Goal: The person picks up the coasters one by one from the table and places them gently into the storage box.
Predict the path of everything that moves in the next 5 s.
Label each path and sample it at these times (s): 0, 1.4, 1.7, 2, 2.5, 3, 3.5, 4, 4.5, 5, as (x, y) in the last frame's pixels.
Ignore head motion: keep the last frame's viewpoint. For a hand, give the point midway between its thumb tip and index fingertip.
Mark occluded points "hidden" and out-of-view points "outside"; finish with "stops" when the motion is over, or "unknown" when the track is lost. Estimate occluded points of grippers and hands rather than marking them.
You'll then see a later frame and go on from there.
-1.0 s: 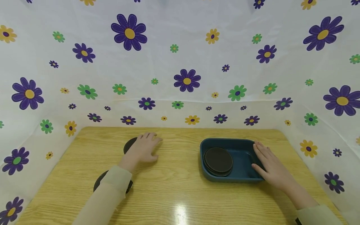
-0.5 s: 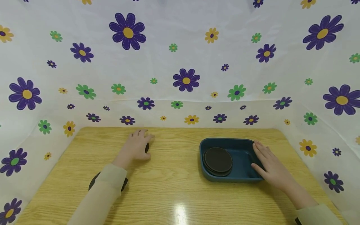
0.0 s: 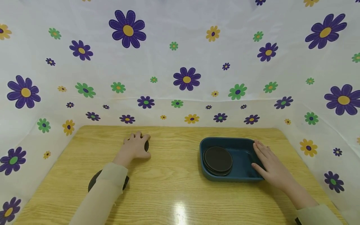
round black coaster: (137, 146) (149, 146) (155, 146) (163, 145) (176, 146) (191, 147) (202, 149) (212, 153) (219, 156) (218, 158)
left hand: (152, 144) (162, 146) (168, 146) (175, 145) (187, 147) (200, 150) (211, 153) (221, 156) (229, 158) (229, 158)

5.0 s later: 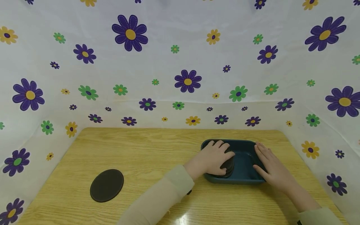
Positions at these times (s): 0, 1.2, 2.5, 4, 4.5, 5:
left hand: (230, 160) (216, 161) (176, 174) (133, 184) (125, 182) (124, 183)

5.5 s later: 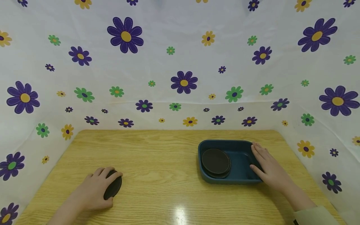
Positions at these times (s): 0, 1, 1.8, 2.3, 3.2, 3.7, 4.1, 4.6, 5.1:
round black coaster: (106, 185) (137, 167) (171, 155) (191, 155) (213, 155) (218, 158) (217, 161) stops
left hand: (122, 184) (150, 167) (182, 157) (199, 158) (221, 158) (228, 159) (229, 160) (221, 158) (206, 154)

